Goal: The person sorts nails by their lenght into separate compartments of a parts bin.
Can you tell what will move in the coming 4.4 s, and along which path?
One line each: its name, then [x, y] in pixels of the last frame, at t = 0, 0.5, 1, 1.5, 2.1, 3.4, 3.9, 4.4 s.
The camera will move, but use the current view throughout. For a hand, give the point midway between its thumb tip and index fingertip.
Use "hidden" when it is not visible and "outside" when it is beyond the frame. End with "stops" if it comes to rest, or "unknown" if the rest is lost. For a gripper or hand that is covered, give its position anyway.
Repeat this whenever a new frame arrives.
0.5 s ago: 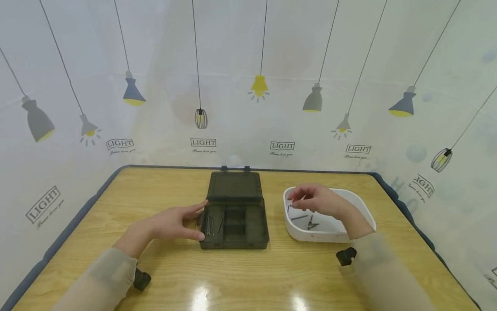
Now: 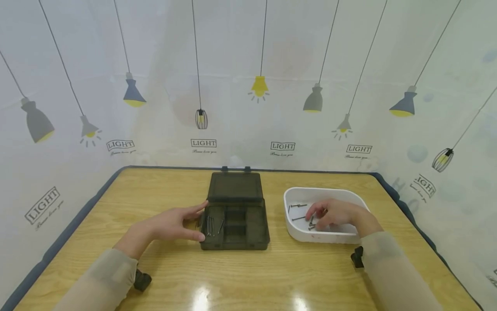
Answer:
right hand: [309, 221] [305, 214] [299, 226] [294, 223] [300, 208] [303, 210] stops

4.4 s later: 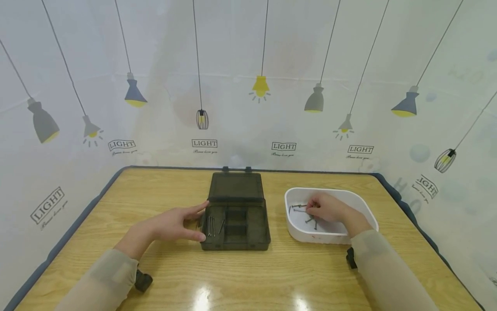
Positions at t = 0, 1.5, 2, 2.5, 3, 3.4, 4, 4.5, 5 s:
long thin nail: [301, 211] [243, 197] [224, 211] [222, 219] [221, 232] stops
right hand: [305, 209] [252, 199] [234, 208] [226, 213] [244, 206] [280, 194] [291, 207] [290, 211] [292, 212]

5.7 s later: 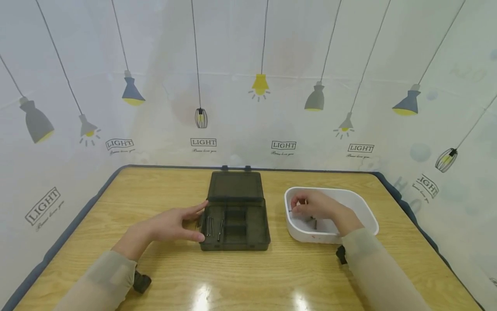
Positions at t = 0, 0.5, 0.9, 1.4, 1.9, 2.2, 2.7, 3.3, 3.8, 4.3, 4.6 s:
long thin nail: [292, 210] [287, 192] [267, 191] [235, 201] [219, 213] [216, 227] hidden hidden hidden hidden hidden
right hand: [292, 207] [288, 193] [268, 190] [237, 198] [223, 208] [222, 208] [272, 194] [311, 216] stops

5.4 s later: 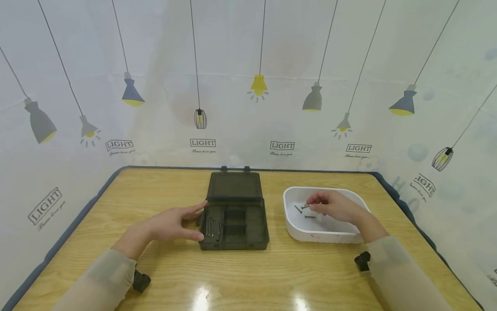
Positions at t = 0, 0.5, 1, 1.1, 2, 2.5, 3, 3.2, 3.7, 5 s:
short dark nail: [308, 205] [293, 201] [274, 199] [268, 199] [248, 223] stops
right hand: [306, 204] [292, 200] [274, 199] [270, 199] [257, 207] [283, 198] [307, 205] [308, 211] [306, 214] [308, 215]

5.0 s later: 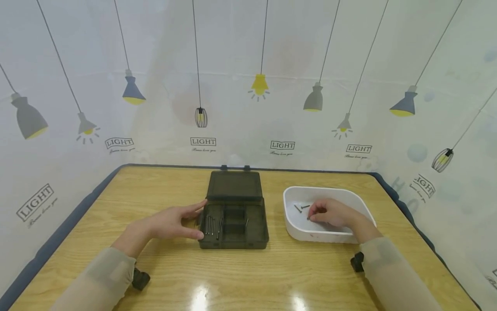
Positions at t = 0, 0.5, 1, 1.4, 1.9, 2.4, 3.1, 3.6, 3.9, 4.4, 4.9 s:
short dark nail: [309, 218] [309, 209] [296, 201] [278, 198] [258, 205] [254, 225] stops
right hand: [307, 215] [308, 207] [295, 198] [278, 196] [259, 203] [257, 203] [303, 194] [316, 206] [316, 208] stops

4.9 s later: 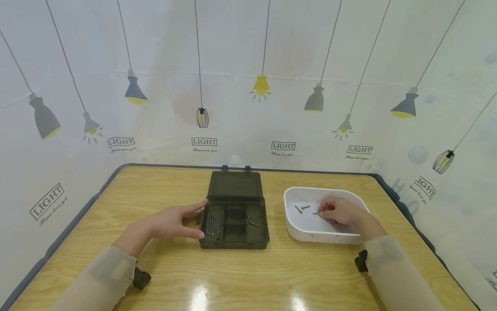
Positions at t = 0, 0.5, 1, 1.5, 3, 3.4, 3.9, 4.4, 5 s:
short dark nail: [316, 213] [317, 213] [308, 203] [290, 194] hidden hidden hidden hidden hidden
right hand: [317, 212] [317, 212] [306, 201] [289, 195] [280, 194] [301, 200] [303, 207] [304, 210] [305, 212]

